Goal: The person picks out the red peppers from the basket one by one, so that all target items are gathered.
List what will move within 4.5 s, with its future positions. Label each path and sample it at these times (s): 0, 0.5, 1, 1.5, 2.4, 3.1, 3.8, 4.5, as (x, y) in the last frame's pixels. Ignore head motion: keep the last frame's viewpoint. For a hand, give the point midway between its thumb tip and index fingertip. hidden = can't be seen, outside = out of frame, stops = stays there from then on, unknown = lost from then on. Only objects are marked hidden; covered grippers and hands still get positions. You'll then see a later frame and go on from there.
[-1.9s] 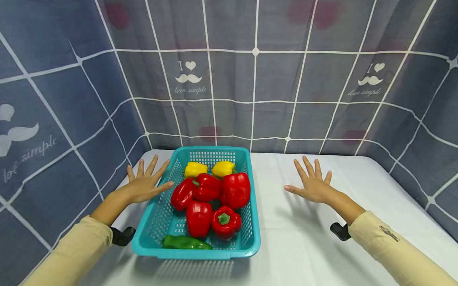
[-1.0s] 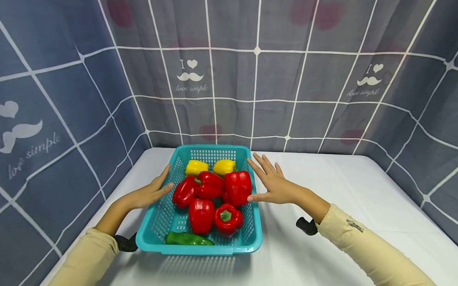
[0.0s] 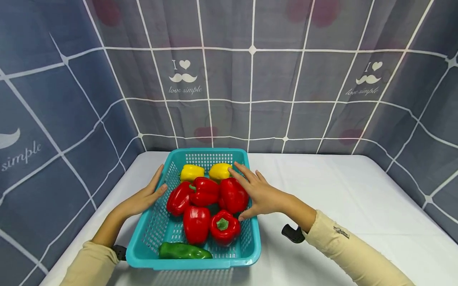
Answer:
red bell pepper: (233, 195) (233, 195) (233, 195) (233, 195) (236, 188) (247, 175) (265, 163) (277, 166)
right hand: (232, 195) (232, 194) (231, 192) (230, 194) (233, 190) (244, 177) (265, 165) (275, 165)

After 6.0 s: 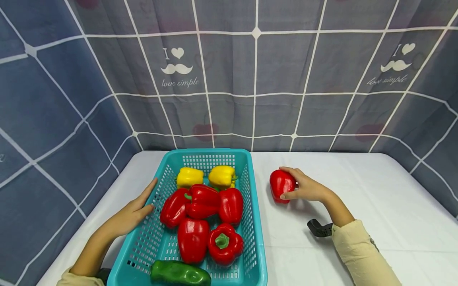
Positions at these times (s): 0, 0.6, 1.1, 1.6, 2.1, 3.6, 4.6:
right hand: (281, 184) (283, 184) (285, 184) (283, 184) (277, 179) (206, 191) (198, 204)

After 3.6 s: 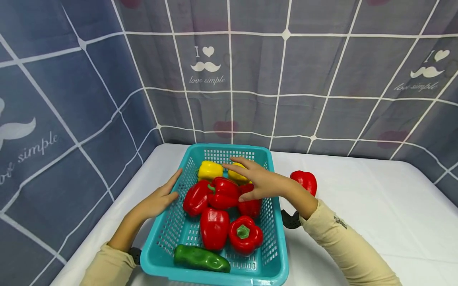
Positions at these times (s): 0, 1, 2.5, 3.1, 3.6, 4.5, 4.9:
red bell pepper: (223, 193) (224, 194) (240, 177) (262, 170) (280, 169) (321, 171) (333, 174)
right hand: (229, 184) (221, 196) (236, 178) (259, 171) (280, 168) (321, 169) (335, 172)

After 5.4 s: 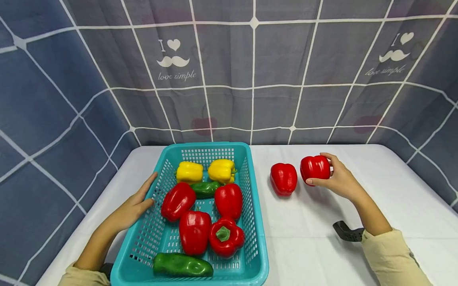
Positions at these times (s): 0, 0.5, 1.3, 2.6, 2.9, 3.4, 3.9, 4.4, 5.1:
red bell pepper: (315, 170) (313, 174) (312, 178) (314, 181) stops
right hand: (316, 167) (313, 172) (311, 175) (315, 179) (315, 180) unknown

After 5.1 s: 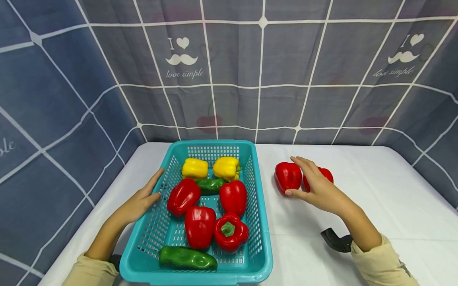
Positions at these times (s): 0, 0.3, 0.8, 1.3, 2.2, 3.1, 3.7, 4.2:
right hand: (288, 176) (269, 186) (246, 205) (227, 229) (224, 241) (220, 240) (221, 236) (222, 234)

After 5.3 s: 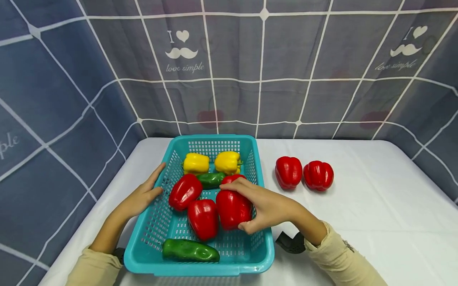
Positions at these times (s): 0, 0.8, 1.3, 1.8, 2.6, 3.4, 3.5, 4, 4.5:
red bell pepper: (234, 209) (257, 188) (273, 184) (292, 182) (333, 167) (355, 169) (356, 170) (355, 174) (352, 177)
right hand: (229, 212) (253, 188) (270, 186) (289, 185) (330, 168) (354, 168) (355, 169) (353, 172) (351, 174)

